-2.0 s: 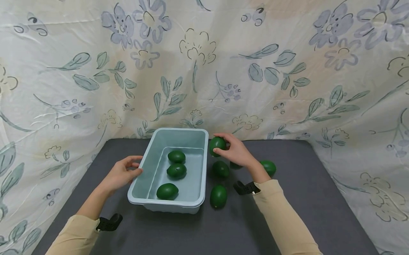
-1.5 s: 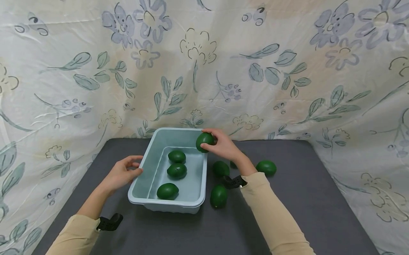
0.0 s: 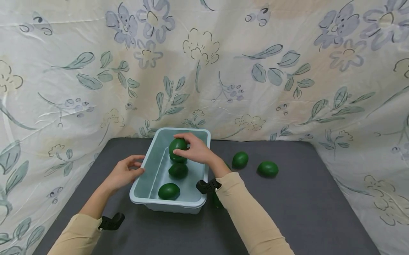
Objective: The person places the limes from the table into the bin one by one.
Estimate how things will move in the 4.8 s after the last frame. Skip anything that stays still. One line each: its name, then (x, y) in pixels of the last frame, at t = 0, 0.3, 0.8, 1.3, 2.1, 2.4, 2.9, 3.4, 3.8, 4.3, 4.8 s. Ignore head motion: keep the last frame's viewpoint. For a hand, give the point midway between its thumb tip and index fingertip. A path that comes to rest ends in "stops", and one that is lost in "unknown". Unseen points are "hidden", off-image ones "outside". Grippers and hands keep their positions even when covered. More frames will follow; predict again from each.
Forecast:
green lime: (178, 148) (181, 149) (195, 169) stops
green lime: (217, 201) (217, 201) (217, 201) (217, 201) (217, 201) (217, 201) (217, 201) (222, 196) (221, 197) (222, 196) (224, 191)
right hand: (175, 144) (176, 143) (181, 141) (191, 140) (211, 157) (216, 168) (219, 184) (219, 191) (217, 194) (218, 193) (220, 187)

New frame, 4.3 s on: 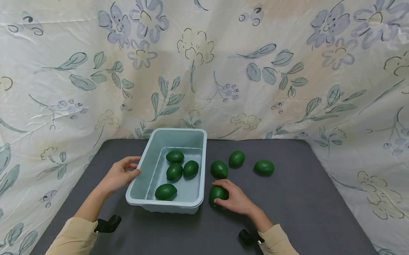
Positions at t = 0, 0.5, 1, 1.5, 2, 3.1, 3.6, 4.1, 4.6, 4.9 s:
green lime: (218, 196) (220, 190) (222, 181) (222, 172) (223, 163) (209, 146) (198, 145) (186, 146) (176, 148) (172, 150)
right hand: (214, 193) (217, 187) (219, 178) (222, 169) (221, 159) (207, 142) (195, 141) (184, 142) (173, 145) (169, 147)

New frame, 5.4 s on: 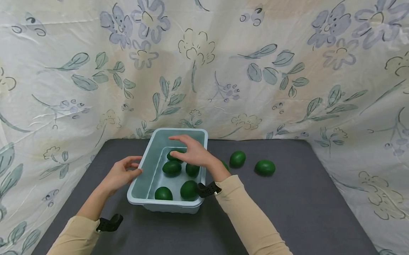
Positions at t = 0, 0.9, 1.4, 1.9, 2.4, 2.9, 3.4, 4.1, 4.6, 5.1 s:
green lime: (225, 166) (225, 166) (225, 166) (225, 166) (225, 166) (220, 169) (220, 168) (220, 166) (223, 158) (226, 151)
right hand: (171, 146) (190, 140) (208, 143) (216, 150) (218, 159) (218, 164) (217, 166) (217, 163) (221, 156) (224, 148)

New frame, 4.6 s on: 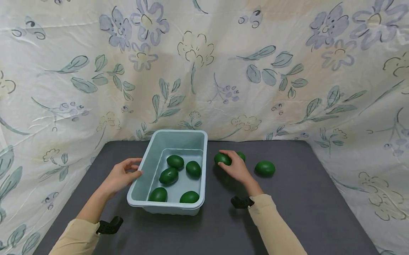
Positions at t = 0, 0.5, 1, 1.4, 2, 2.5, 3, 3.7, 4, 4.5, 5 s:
green lime: (222, 159) (225, 152) (226, 146) (223, 141) (210, 139) (196, 139) (184, 142) (173, 148) (174, 149) (178, 190) (178, 190)
right hand: (221, 157) (223, 149) (224, 142) (221, 138) (208, 136) (194, 136) (182, 139) (171, 144) (171, 144) (175, 142) (186, 138)

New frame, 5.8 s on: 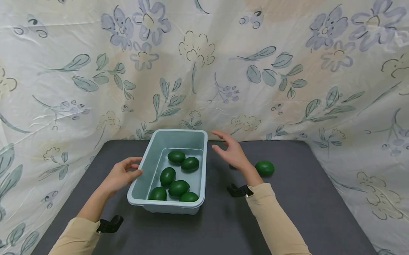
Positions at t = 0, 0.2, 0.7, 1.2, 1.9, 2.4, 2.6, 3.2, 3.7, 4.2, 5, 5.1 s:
green lime: (233, 166) (233, 166) (233, 166) (233, 166) (237, 159) (236, 159) (236, 158) (237, 153) (235, 146) (229, 141) (215, 136) (212, 136)
right hand: (214, 139) (221, 142) (232, 148) (235, 153) (237, 156) (236, 156) (237, 155) (236, 150) (233, 143) (228, 139) (213, 133) (210, 134)

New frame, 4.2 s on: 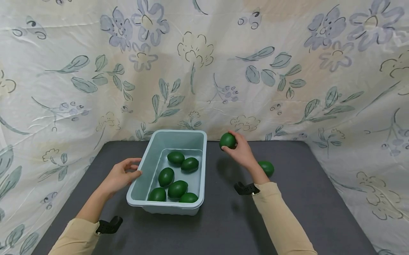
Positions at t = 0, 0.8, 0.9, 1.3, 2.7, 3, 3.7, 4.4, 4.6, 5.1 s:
green lime: (228, 142) (213, 136) (211, 136) (199, 138) (176, 146) (175, 148) (180, 170) stops
right hand: (227, 139) (212, 134) (209, 134) (197, 136) (173, 143) (173, 144) (181, 139) (209, 142) (219, 144) (244, 150)

